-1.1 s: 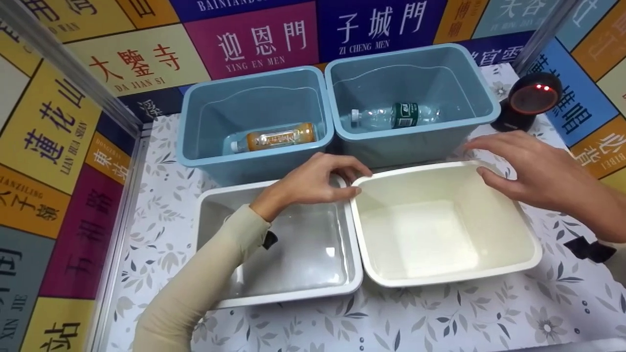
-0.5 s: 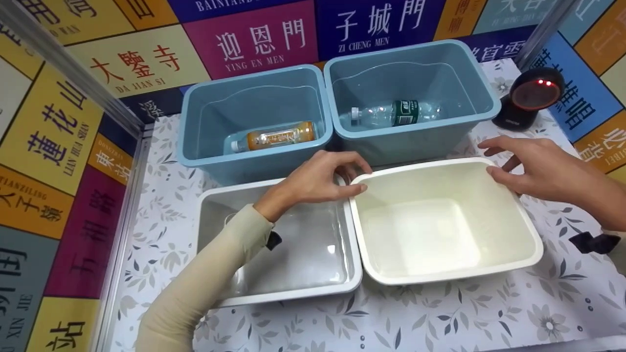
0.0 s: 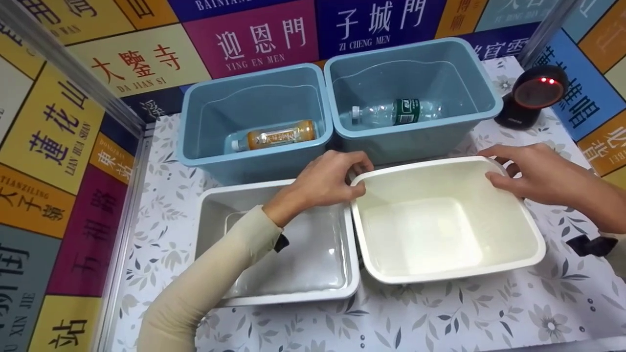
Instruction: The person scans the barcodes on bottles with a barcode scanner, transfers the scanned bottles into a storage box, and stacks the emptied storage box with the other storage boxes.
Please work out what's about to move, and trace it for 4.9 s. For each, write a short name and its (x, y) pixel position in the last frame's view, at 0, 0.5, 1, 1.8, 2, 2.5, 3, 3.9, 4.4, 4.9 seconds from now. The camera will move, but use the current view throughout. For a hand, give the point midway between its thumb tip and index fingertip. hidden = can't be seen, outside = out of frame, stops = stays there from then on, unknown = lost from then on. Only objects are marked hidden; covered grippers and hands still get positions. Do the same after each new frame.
cream plastic storage box: (445, 220) (446, 219) (446, 218) (466, 197) (472, 191) (482, 182) (460, 182) (411, 186) (346, 199) (296, 211)
left hand: (373, 175) (374, 173) (374, 173) (384, 146) (386, 132) (386, 114) (365, 113) (317, 116) (266, 125) (224, 136)
right hand: (485, 164) (486, 162) (486, 161) (513, 133) (525, 122) (547, 108) (527, 102) (476, 102) (420, 118) (377, 127)

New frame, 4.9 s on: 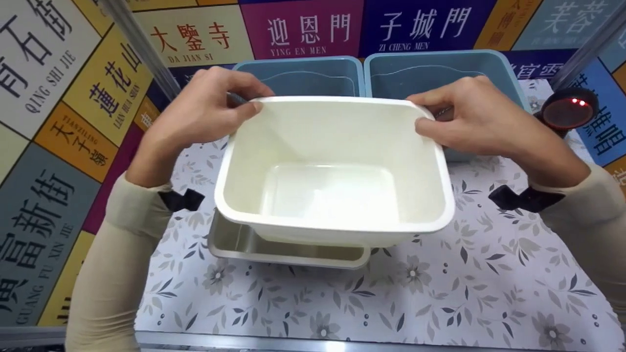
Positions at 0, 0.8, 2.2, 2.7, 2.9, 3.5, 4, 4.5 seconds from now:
cream plastic storage box: (335, 169) (296, 176) (292, 187) (291, 195) (291, 198) (289, 206) stops
left hand: (276, 99) (245, 106) (248, 125) (248, 137) (248, 141) (251, 150) stops
right hand: (415, 112) (374, 120) (364, 135) (363, 154) (359, 156) (356, 167) (355, 164) (355, 161)

